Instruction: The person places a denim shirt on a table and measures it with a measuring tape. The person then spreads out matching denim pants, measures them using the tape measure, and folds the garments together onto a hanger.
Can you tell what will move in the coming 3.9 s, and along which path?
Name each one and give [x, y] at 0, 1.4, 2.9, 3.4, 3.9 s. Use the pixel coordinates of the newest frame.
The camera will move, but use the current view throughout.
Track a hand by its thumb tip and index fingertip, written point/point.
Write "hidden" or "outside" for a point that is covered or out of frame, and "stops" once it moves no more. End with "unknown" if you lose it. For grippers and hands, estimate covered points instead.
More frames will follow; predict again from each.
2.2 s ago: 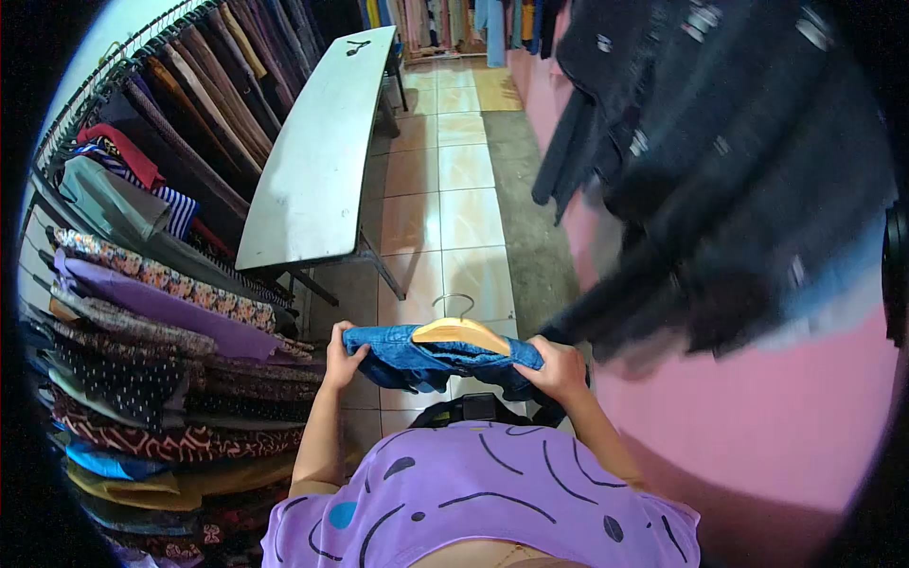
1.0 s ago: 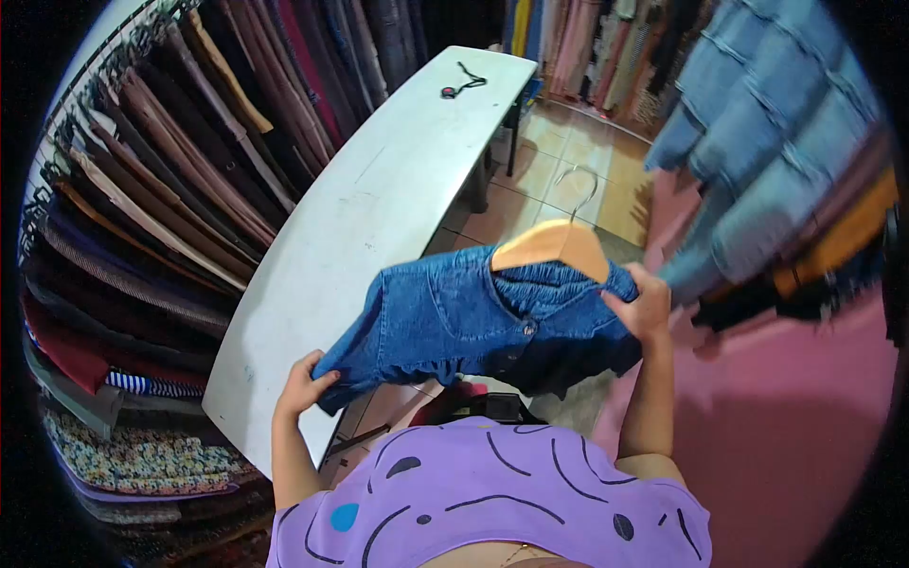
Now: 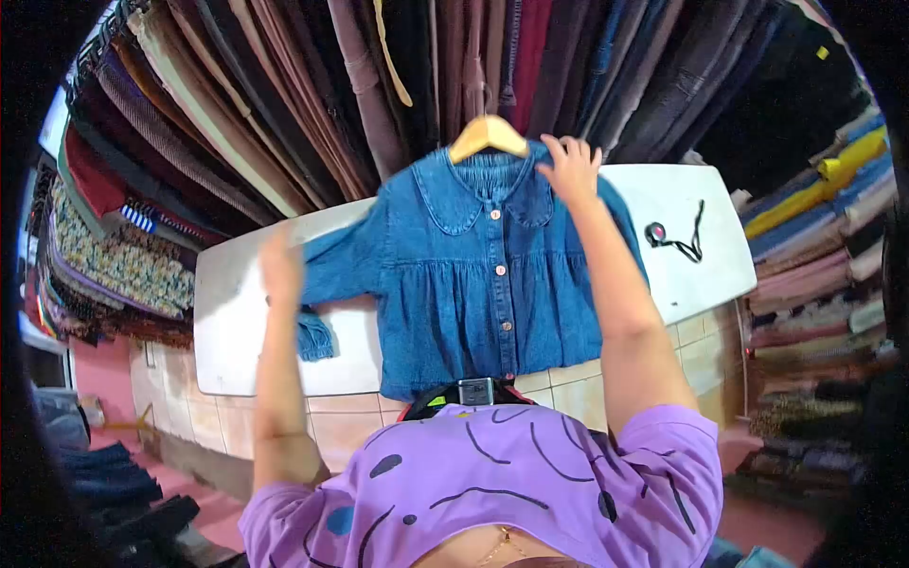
left hand: [296, 245]/[291, 224] [311, 281]/[305, 263] [581, 245]/[585, 237] [583, 221]/[588, 215] [573, 194]/[576, 177]
right hand: [541, 168]/[547, 137] [603, 287]/[618, 270] [713, 270]/[716, 268] [703, 263]/[704, 257] [690, 262]/[698, 245]

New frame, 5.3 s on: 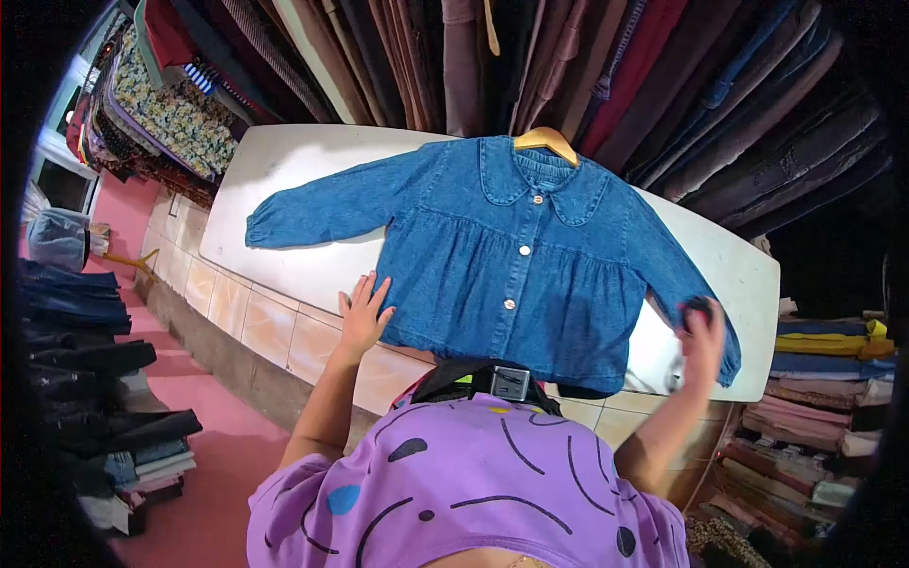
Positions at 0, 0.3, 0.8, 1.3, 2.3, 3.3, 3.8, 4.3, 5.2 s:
black tape measure with strap: [696, 311] [573, 273] [504, 256] [506, 248] [503, 249] [506, 245] [543, 253] [599, 267] [644, 277]
left hand: [391, 311]/[386, 280] [429, 268]/[437, 255] [470, 217]/[474, 218] [433, 185]/[431, 183] [450, 197]/[443, 194] [438, 212]/[434, 189] stops
right hand: [693, 314]/[700, 297] [539, 263]/[548, 249] [487, 224]/[490, 209] [493, 212]/[497, 199] [487, 211]/[490, 199] [492, 210]/[495, 198] [530, 218]/[533, 206] [586, 236]/[589, 222] [635, 253]/[637, 238]

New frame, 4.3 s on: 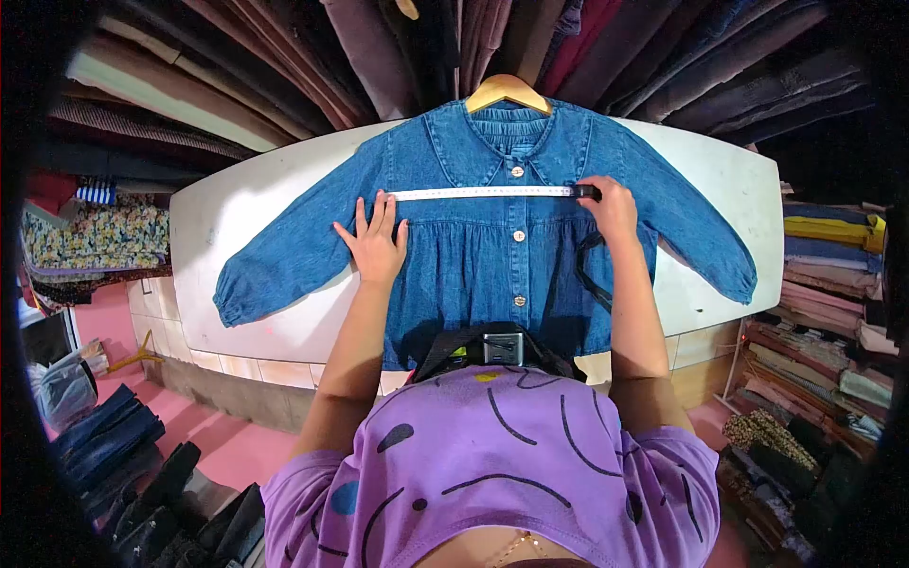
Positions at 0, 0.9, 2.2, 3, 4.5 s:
blue denim shirt on wooden hanger: [511, 239] [511, 239] [511, 239] [502, 262] [532, 243]
black tape measure with strap: [587, 192] [644, 192] [645, 198] [643, 257] [600, 171]
left hand: [402, 223]/[391, 196] [400, 222]/[391, 196] [401, 224]/[374, 193] [393, 283]/[374, 254] [579, 165]/[580, 163]
right hand: [583, 200]/[583, 183] [639, 201]/[637, 184] [641, 206]/[643, 188] [637, 261]/[648, 249] [605, 180]/[607, 162]

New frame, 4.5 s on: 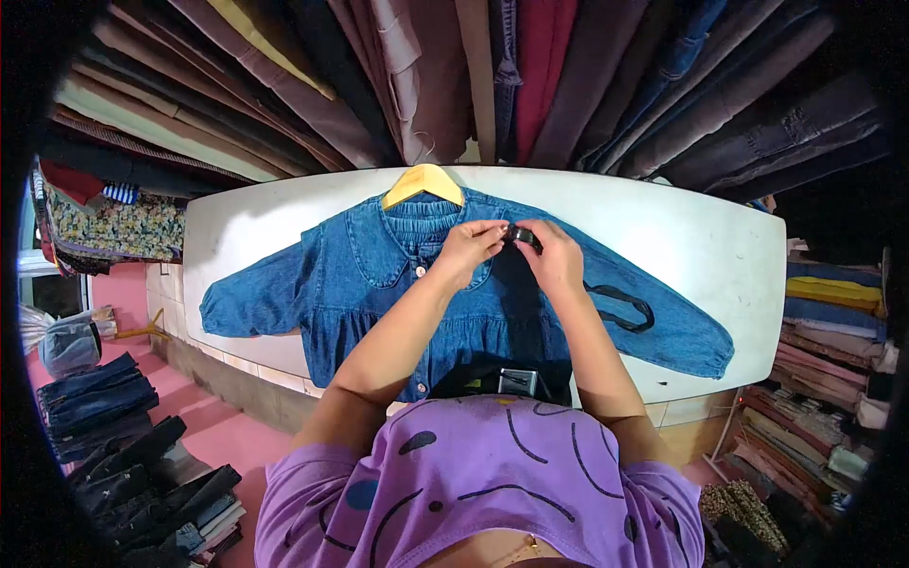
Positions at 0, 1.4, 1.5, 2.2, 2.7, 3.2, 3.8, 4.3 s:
blue denim shirt on wooden hanger: [433, 305] [433, 305] [433, 305] [475, 313] stops
black tape measure with strap: [521, 234] [566, 223] [569, 223] [679, 312] [574, 235] [635, 262] [664, 282] [683, 301]
left hand: [500, 227]/[507, 224] [468, 195]/[462, 184] [492, 199]/[491, 185] [566, 224]/[572, 218] [558, 224]/[562, 225] [545, 215]/[543, 213] [545, 221]/[544, 216] [541, 234]/[542, 216]
right hand: [522, 244]/[524, 226] [562, 230]/[568, 214] [565, 232]/[571, 215] [670, 320]/[676, 302] [574, 242]/[580, 230] [632, 268]/[638, 256] [659, 289]/[666, 277] [675, 307]/[682, 294]

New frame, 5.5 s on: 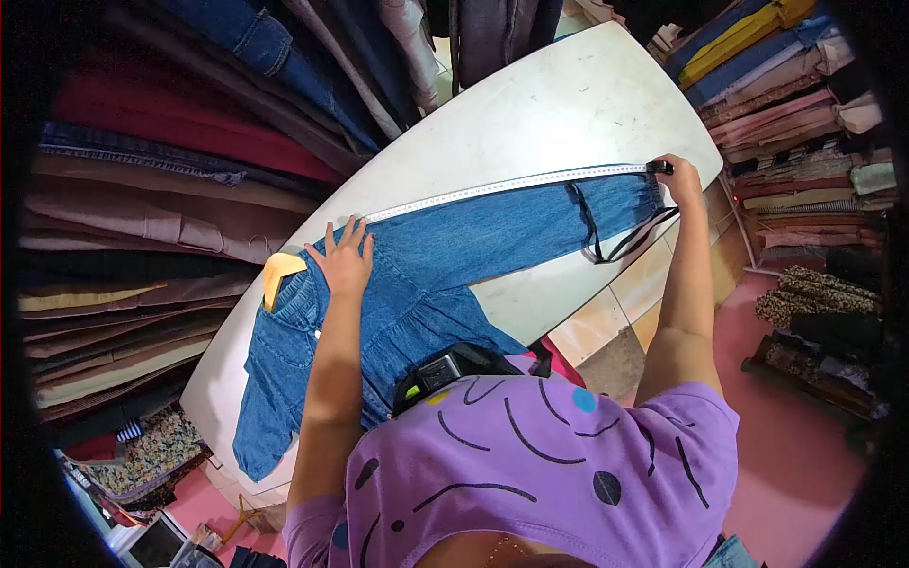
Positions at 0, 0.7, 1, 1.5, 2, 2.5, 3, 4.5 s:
black tape measure with strap: [660, 168] [669, 170] [669, 170] [668, 171] [671, 177] [811, 341] [658, 201] [495, 235]
right hand: [659, 177]/[657, 161] [668, 182]/[664, 165] [667, 182]/[663, 167] [667, 183]/[662, 166] [667, 189]/[667, 172] [805, 330]/[816, 335] [654, 203]/[654, 200] [489, 240]/[506, 234]

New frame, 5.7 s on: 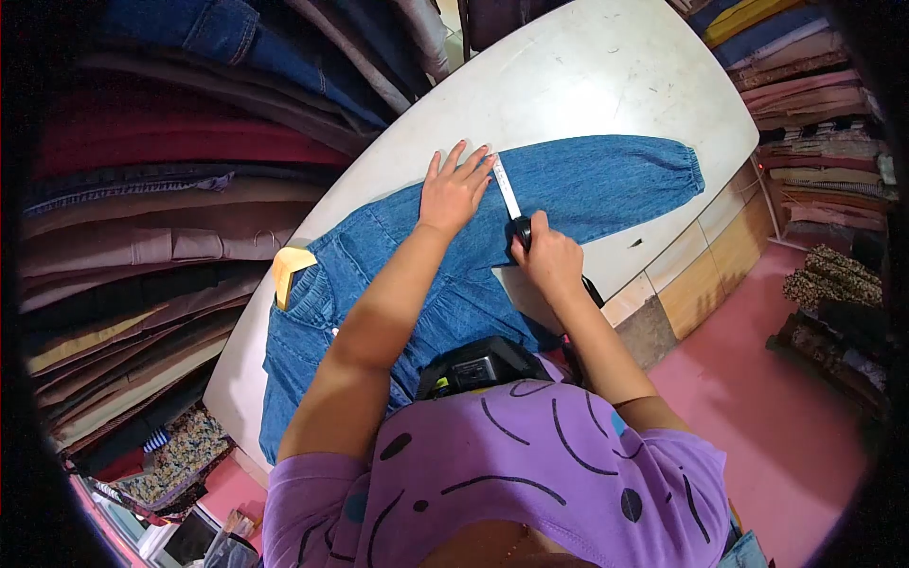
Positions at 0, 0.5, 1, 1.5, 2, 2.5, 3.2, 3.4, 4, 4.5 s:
blue denim shirt on wooden hanger: [398, 319] [398, 319] [398, 319] [398, 319] [398, 319] [392, 334] [389, 336] [349, 325] [365, 310] [369, 307]
black tape measure with strap: [521, 231] [537, 271] [542, 282] [541, 285] [561, 275] [619, 331] [646, 293] [574, 180] [497, 302] [695, 321]
right hand: [517, 237]/[538, 231] [528, 277]/[550, 268] [529, 286]/[551, 277] [529, 286]/[550, 280] [551, 280]/[561, 266] [610, 313]/[605, 311] [616, 280]/[622, 282] [513, 156]/[510, 104] [483, 300]/[480, 261] [693, 306]/[705, 286]

